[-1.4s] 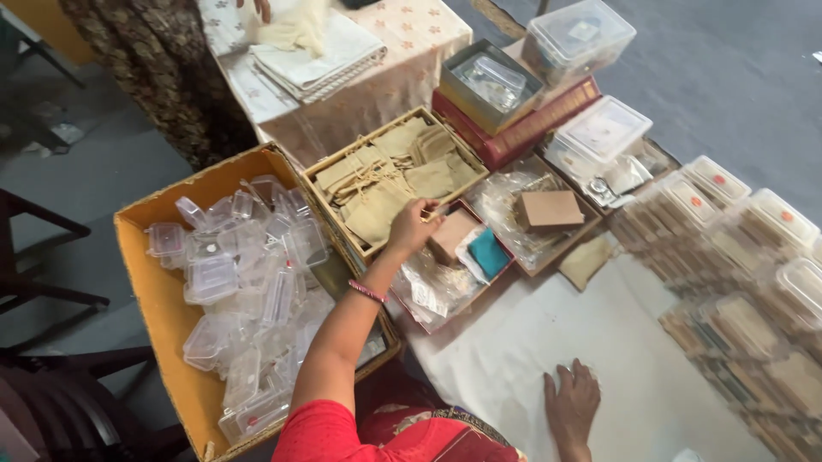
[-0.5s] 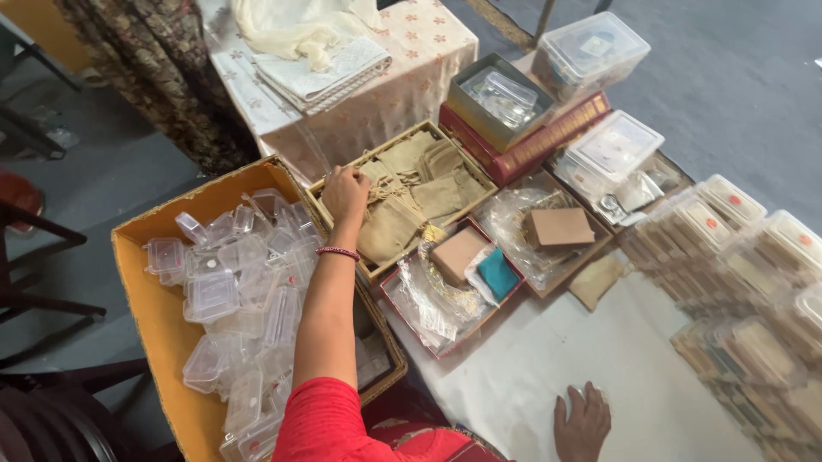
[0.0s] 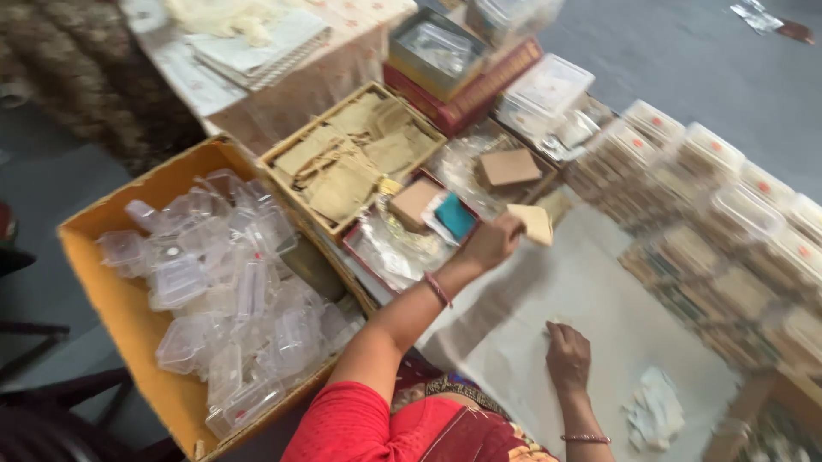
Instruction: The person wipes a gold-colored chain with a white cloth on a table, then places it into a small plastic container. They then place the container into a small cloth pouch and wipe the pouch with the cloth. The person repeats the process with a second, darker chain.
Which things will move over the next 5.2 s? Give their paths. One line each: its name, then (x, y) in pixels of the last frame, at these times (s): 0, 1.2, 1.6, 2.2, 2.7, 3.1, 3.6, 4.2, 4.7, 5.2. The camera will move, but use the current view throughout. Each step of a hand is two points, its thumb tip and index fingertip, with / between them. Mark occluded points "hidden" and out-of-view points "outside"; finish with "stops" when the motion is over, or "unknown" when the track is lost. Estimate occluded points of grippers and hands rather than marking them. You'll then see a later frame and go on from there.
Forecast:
beige drawstring cloth pouch: (532, 223) (525, 296) (533, 303) (542, 306) (551, 324) (535, 322) (539, 328) (552, 329) (541, 312) (541, 312)
small clear jewelry packet: (556, 327) (518, 319) (550, 331) (559, 322) (560, 334) hidden hidden hidden hidden hidden
left hand: (518, 235)/(520, 229) (505, 308)/(526, 298) (536, 334)/(548, 324) (536, 337)/(544, 321) (543, 342)/(557, 326) (516, 328)/(520, 311) (521, 343)/(517, 335) (516, 332)/(513, 316) (355, 287)/(346, 273) (307, 336)/(280, 312)
right hand: (558, 335)/(552, 321) (523, 324)/(523, 313) (551, 329)/(556, 332) (553, 321)/(561, 319) (554, 328)/(563, 326) (526, 345)/(537, 327) (524, 343)/(537, 334) (563, 337)/(562, 330) (525, 323)/(561, 306) (505, 325)/(524, 300)

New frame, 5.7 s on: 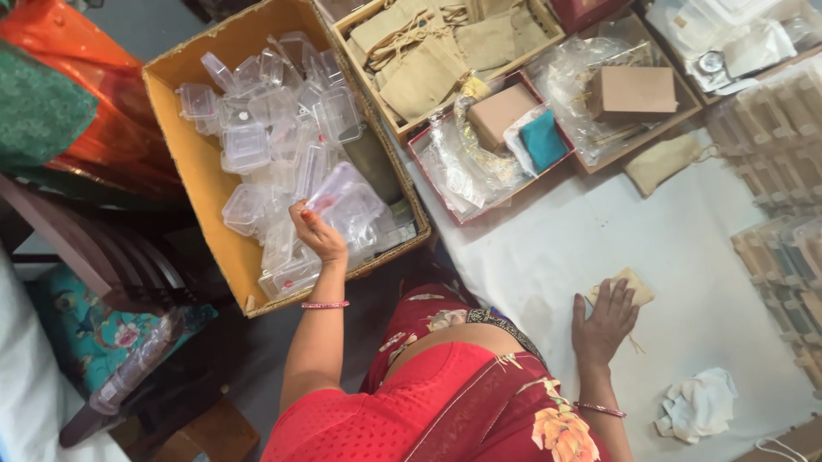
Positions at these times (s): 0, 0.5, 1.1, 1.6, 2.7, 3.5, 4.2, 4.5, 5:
beige drawstring cloth pouch: (624, 290) (624, 290) (614, 292) (608, 299) (592, 303) (597, 300) (594, 301) (598, 298) (591, 307)
small clear hinged plastic container: (342, 200) (581, 249) (583, 228) stops
left hand: (307, 211)/(316, 203) (595, 224)/(587, 217) (585, 301)/(591, 294) (592, 297)/(607, 291) (577, 302)/(574, 282) (586, 309)/(576, 309) (570, 311)/(575, 312) (578, 324)/(587, 312) (580, 318)/(580, 311)
right hand: (577, 296)/(608, 279) (614, 310)/(653, 311) (600, 321)/(620, 314) (621, 335)/(622, 327) (604, 328)/(615, 323) (598, 321)/(601, 314) (586, 333)/(594, 319) (584, 326)/(598, 312) (587, 332)/(592, 319)

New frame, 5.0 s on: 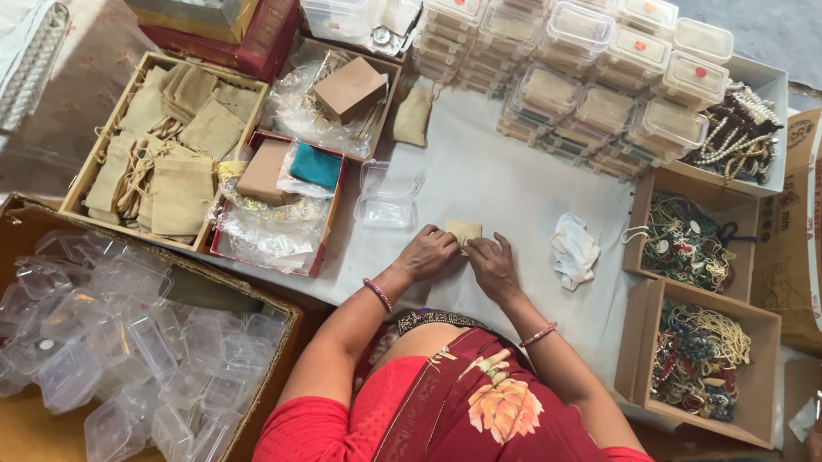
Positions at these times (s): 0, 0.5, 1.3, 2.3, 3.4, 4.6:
beige drawstring cloth pouch: (464, 234) (464, 248) (416, 214) (382, 213) (475, 241) (490, 244)
small clear hinged plastic container: (388, 199) (388, 199) (378, 205) (369, 212) (476, 241) (492, 242)
white wiping cloth: (574, 250) (574, 250) (574, 250) (574, 250) (574, 250) (543, 238)
left hand: (456, 254)/(453, 249) (460, 243)/(455, 238) (384, 227)/(365, 209) (384, 233)/(377, 221) (463, 263)/(464, 226) (475, 265)/(470, 218)
right hand: (471, 257)/(465, 246) (469, 244)/(466, 236) (428, 219)/(429, 210) (388, 208)/(388, 170) (483, 260)/(480, 247) (544, 251)/(540, 238)

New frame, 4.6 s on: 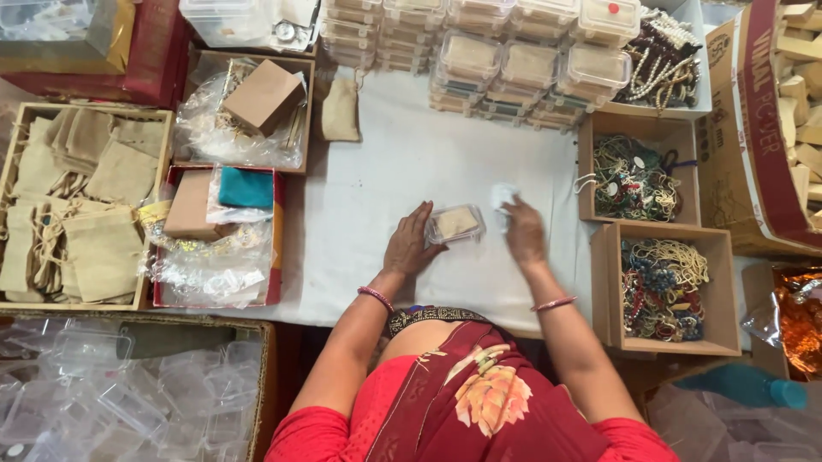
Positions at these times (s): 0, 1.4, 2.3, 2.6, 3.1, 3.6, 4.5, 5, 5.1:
small clear hinged plastic container: (455, 225) (453, 219) (443, 220) (443, 220) (445, 223) (448, 224) (444, 221) (434, 224) (435, 220)
white wiping cloth: (506, 204) (469, 236) (455, 212) (466, 222) (472, 208) (469, 226) (461, 197) (453, 205) (456, 198)
left hand: (444, 247)/(429, 202) (440, 247)/(425, 196) (437, 245)/(424, 197) (439, 248)/(425, 197) (443, 249)/(424, 197) (440, 251)/(429, 200) (423, 213)/(447, 237) (419, 213)/(440, 230) (420, 211)/(440, 235)
right hand: (509, 215)/(503, 203) (456, 241)/(452, 239) (462, 221)/(453, 214) (447, 229)/(442, 213) (479, 221)/(466, 209) (470, 249)/(451, 236) (451, 216)/(464, 184) (430, 238)/(436, 204) (433, 225)/(441, 190)

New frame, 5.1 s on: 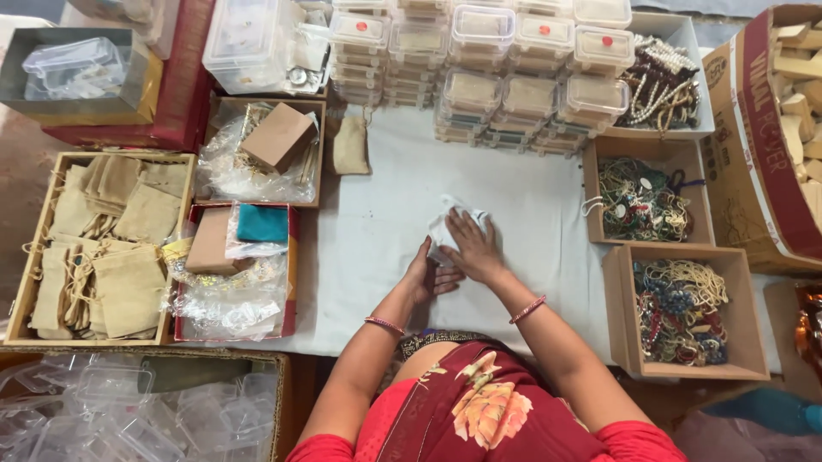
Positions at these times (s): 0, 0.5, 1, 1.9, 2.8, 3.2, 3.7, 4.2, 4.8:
small clear hinged plastic container: (443, 244) (445, 239) (448, 235) hidden hidden (454, 234) (430, 231) (433, 237) (443, 235)
white wiping cloth: (461, 221) (445, 237) (454, 244) (441, 212) (435, 235) (456, 261) (447, 206) (451, 204) (467, 221)
left hand: (428, 236)/(450, 258) (427, 237)/(451, 244) (424, 240)/(450, 253) (422, 243)/(453, 255) (422, 240)/(450, 243) (432, 237)/(455, 249) (437, 255)/(409, 211) (444, 260)/(410, 213) (445, 261)/(412, 216)
right hand: (440, 249)/(447, 214) (418, 277)/(423, 239) (455, 228)/(462, 222) (422, 239)/(435, 205) (430, 274)/(426, 237) (468, 290)/(453, 274) (420, 245)/(431, 211) (430, 229)/(445, 197) (465, 238)/(468, 211)

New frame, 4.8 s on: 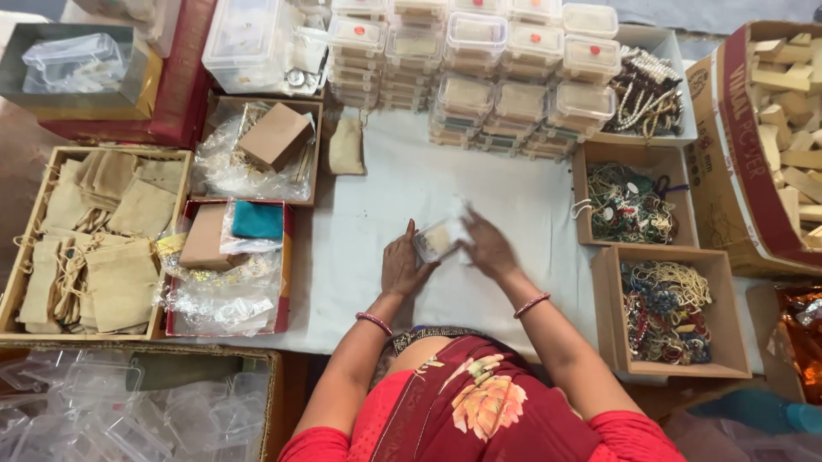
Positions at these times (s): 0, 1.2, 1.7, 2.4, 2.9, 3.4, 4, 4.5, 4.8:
beige drawstring cloth pouch: (438, 240) (524, 98) (537, 92) stops
small clear hinged plastic container: (438, 240) (524, 98) (537, 93) stops
white wiping cloth: (461, 228) (549, 237) (549, 237) (549, 237) (549, 237) (549, 237) (549, 237) (549, 237) (552, 223)
dark green beaded chain: hidden hidden hidden hidden hidden (649, 209) (664, 186) (456, 290) (461, 282)
left hand: (438, 266)/(408, 221) (423, 267)/(417, 246) (424, 265)/(419, 243) (426, 259)/(421, 237) (428, 261)/(423, 239) (427, 265)/(421, 243) (427, 268)/(423, 247) (423, 265)/(418, 247) (456, 296)/(443, 273)
right hand: (459, 244)/(462, 218) (528, 111)/(533, 87) (530, 135)/(542, 116) (733, 258)/(733, 250) (668, 190)/(667, 190) (642, 210)/(646, 207) (659, 176)/(674, 177) (530, 223)/(540, 207) (526, 249)/(532, 228)

